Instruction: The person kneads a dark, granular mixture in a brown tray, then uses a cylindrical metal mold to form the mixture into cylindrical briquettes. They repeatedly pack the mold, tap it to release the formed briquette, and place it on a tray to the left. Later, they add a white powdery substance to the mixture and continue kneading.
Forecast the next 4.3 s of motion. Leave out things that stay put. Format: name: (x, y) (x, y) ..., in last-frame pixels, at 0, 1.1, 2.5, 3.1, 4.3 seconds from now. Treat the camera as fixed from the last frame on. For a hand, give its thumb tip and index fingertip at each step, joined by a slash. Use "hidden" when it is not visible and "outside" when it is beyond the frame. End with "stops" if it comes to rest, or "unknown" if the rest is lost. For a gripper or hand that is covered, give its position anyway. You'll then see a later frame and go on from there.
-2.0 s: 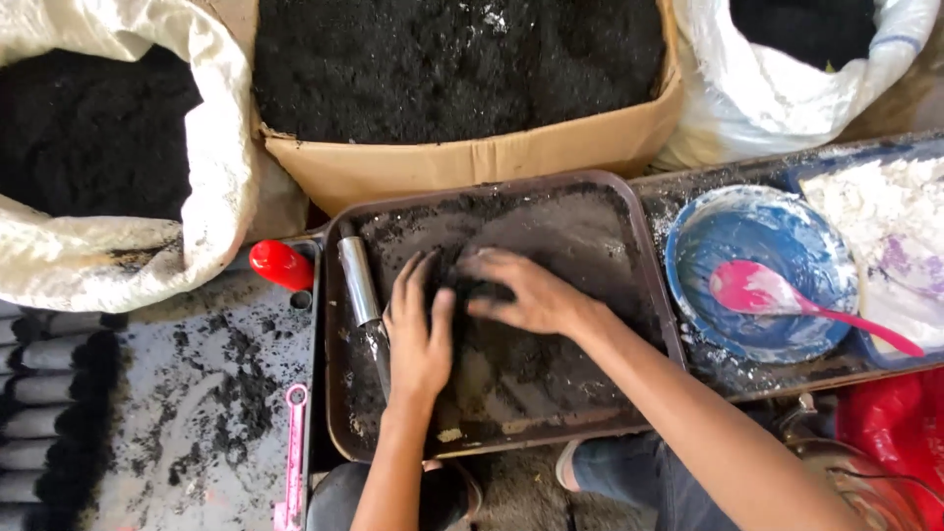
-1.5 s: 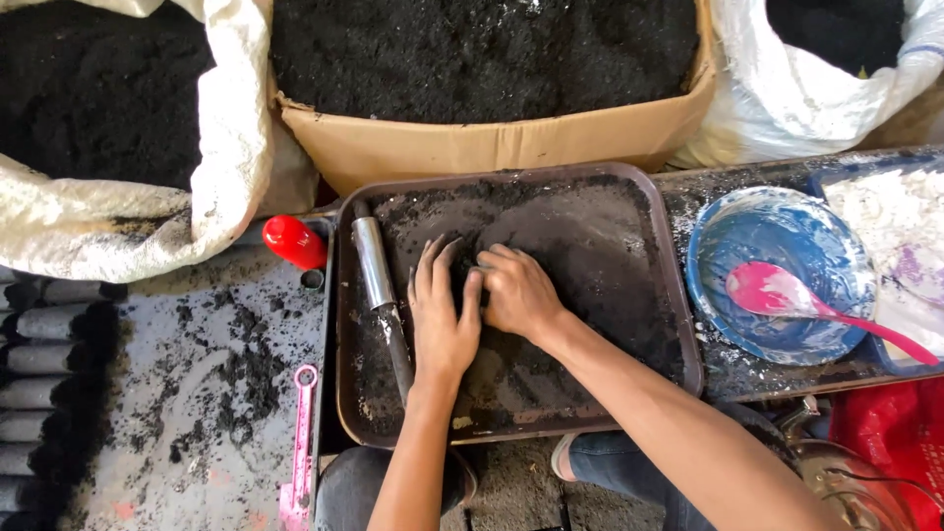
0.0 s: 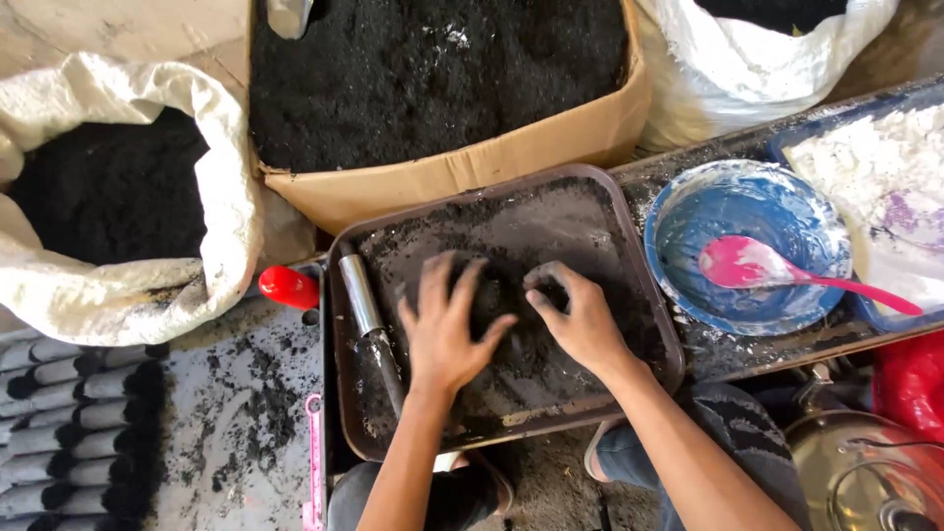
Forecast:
clump of dark charcoal mixture: (494, 302) (515, 297) (509, 290) (504, 290) (448, 297)
left hand: (518, 317)/(482, 260) (527, 311)/(505, 291) (540, 302)/(496, 261) (522, 303)/(501, 269) (440, 307)/(422, 271)
right hand: (529, 291)/(526, 280) (563, 260)/(540, 274) (540, 271)/(533, 268) (520, 379)/(524, 255) (451, 304)/(443, 289)

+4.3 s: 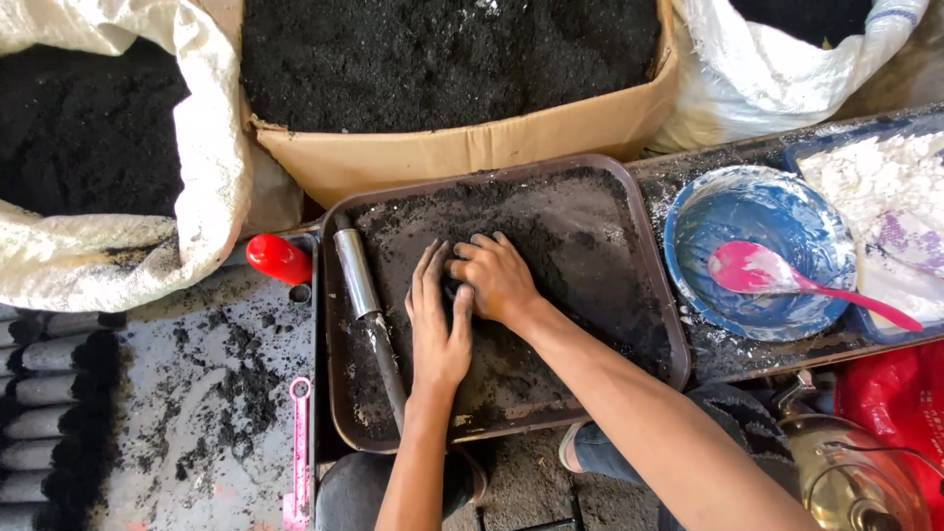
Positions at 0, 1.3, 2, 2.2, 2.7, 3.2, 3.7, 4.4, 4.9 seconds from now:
clump of dark charcoal mixture: (460, 280) (517, 266) (548, 255) (539, 260) (542, 264) (545, 272) (520, 268) (482, 279) (482, 279)
left hand: (466, 290)/(447, 250) (531, 281)/(526, 264) (597, 282)/(542, 215) (577, 277)/(560, 211) (554, 263)/(541, 257) (536, 262)/(473, 220) (555, 280)/(536, 274) (349, 331)/(392, 295) (389, 349)/(415, 320)
right hand: (460, 288)/(452, 272) (604, 268)/(604, 259) (595, 257)/(595, 241) (612, 240)/(605, 231) (605, 246)/(600, 239) (611, 242)/(603, 230) (613, 241)/(612, 232) (561, 274)/(560, 263) (452, 410)/(460, 348)

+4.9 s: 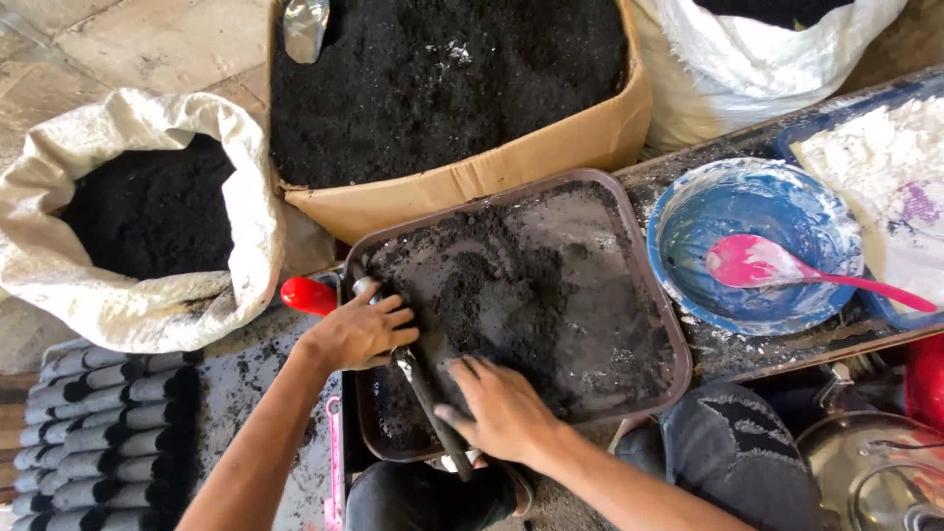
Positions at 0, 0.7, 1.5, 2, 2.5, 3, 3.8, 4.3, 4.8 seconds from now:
shiny metal tube mold: (375, 301) (309, 263) (410, 368) (373, 314) (333, 341) (379, 333) (371, 333) (367, 320) (378, 315)
long dark rod: (429, 403) (523, 321) (529, 275) (505, 278) (488, 291) stops
left hand: (392, 367)/(413, 339) (327, 275)/(305, 249) (397, 332)/(387, 320) (364, 337)/(377, 311) (367, 333)/(339, 324) (397, 331)/(378, 318) (388, 335)/(375, 320) (382, 326)/(362, 306) (381, 331)/(363, 304)
right hand: (435, 417)/(444, 361) (555, 369)/(551, 360) (551, 300)/(566, 280) (531, 291)/(540, 275) (500, 302)/(516, 274) (479, 333)/(469, 299) (480, 328)/(477, 295) (332, 334)/(330, 291) (348, 351)/(330, 329)

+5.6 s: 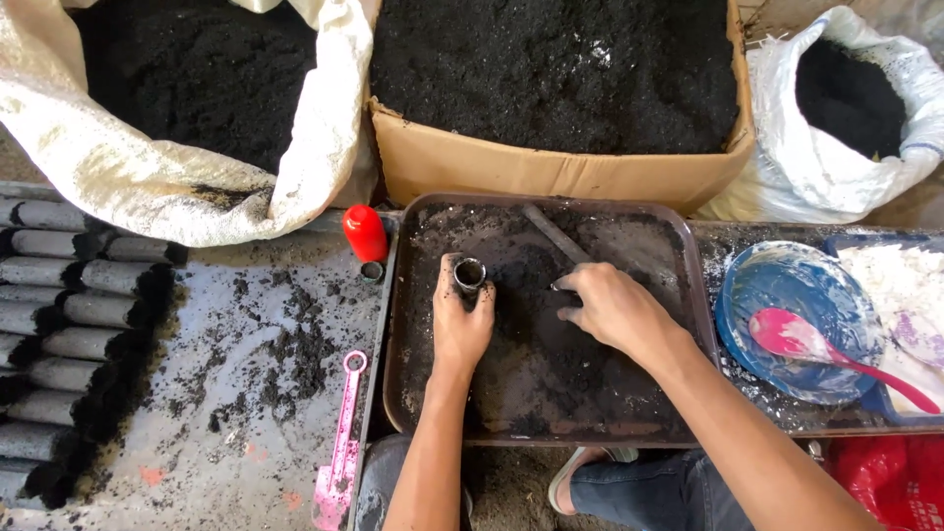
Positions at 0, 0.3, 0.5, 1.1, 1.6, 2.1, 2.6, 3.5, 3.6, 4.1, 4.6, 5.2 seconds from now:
shiny metal tube mold: (469, 276) (470, 276) (460, 277) (497, 290) (468, 321) (440, 351) stops
clump of dark charcoal mixture: (528, 295) (528, 295) (528, 295) (528, 295) (495, 299) (544, 286) (582, 310) (605, 319) (593, 319) (553, 290) (549, 274) (577, 292)
left hand: (487, 285)/(459, 257) (484, 290)/(457, 260) (492, 278)/(465, 259) (389, 266)/(381, 253) (476, 273)/(461, 257) (572, 304)/(535, 271) (653, 344)/(599, 261) (626, 338)/(621, 271) (604, 315)/(586, 259) (577, 292)/(558, 260) (551, 292)/(541, 261) (584, 282)/(568, 251)
right hand: (565, 311)/(565, 293) (563, 312)/(568, 299) (556, 306)/(558, 268) (474, 315)/(497, 303) (513, 333)/(507, 328) (568, 338)/(566, 297) (653, 329)/(662, 288) (656, 314)/(654, 293) (627, 333)/(636, 291) (558, 335)/(549, 288) (551, 309)/(542, 298) (623, 209)/(603, 199)

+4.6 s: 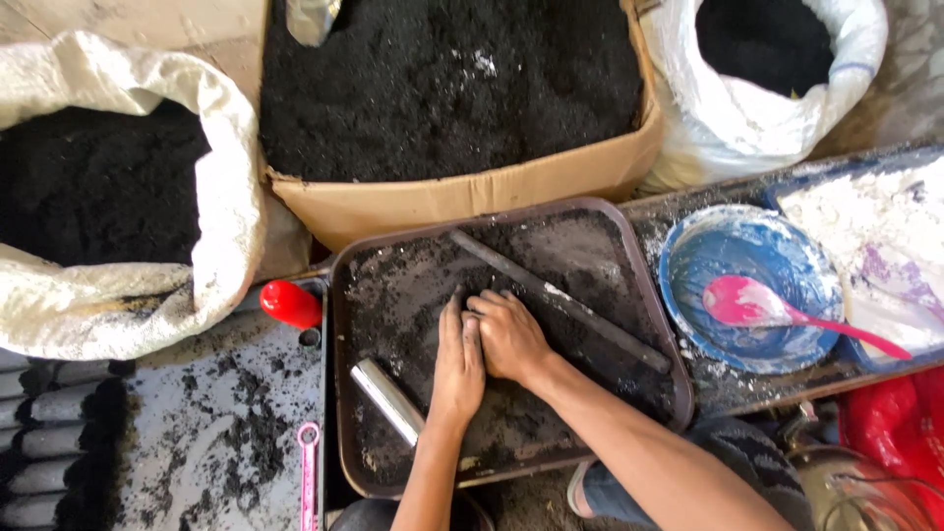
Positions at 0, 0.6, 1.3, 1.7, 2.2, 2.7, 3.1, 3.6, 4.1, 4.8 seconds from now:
clump of dark charcoal mixture: (475, 302) (491, 321) (474, 316) (455, 320) (474, 333) (485, 335) stops
left hand: (469, 327)/(458, 295) (490, 314)/(475, 282) (457, 300)/(463, 282) (408, 296)/(431, 286) (421, 294)/(442, 287) (419, 295)/(443, 290) (418, 293)/(443, 290) (410, 291)/(435, 288) (399, 302)/(409, 289) (365, 499)/(325, 476)
right hand: (482, 339)/(472, 329) (509, 233)/(492, 225) (514, 62)/(516, 37) (463, 188)/(460, 162) (477, 348)/(462, 317) (455, 114)/(451, 82) (420, 39)/outside (420, 34)/(427, 19) (459, 318)/(455, 292) (869, 464)/(854, 423)

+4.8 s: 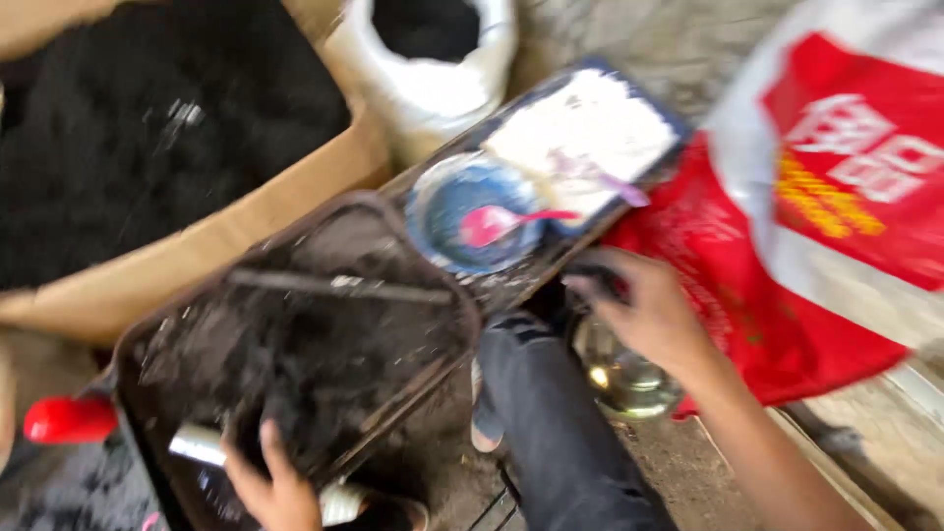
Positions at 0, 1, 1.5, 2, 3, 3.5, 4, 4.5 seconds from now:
steel kettle with black handle: (627, 361) (782, 461) (670, 395) (541, 320) (403, 347) (416, 340) (641, 384) (829, 420)
left hand: (268, 429)/(231, 427) (375, 432)/(350, 404) (319, 392)/(314, 374) (261, 388)/(269, 365) (261, 382)/(261, 368) (256, 385)/(258, 370) (275, 375)/(262, 365) (294, 376)/(287, 371)
right hand: (574, 283)/(569, 265) (836, 445)/(845, 436) unknown

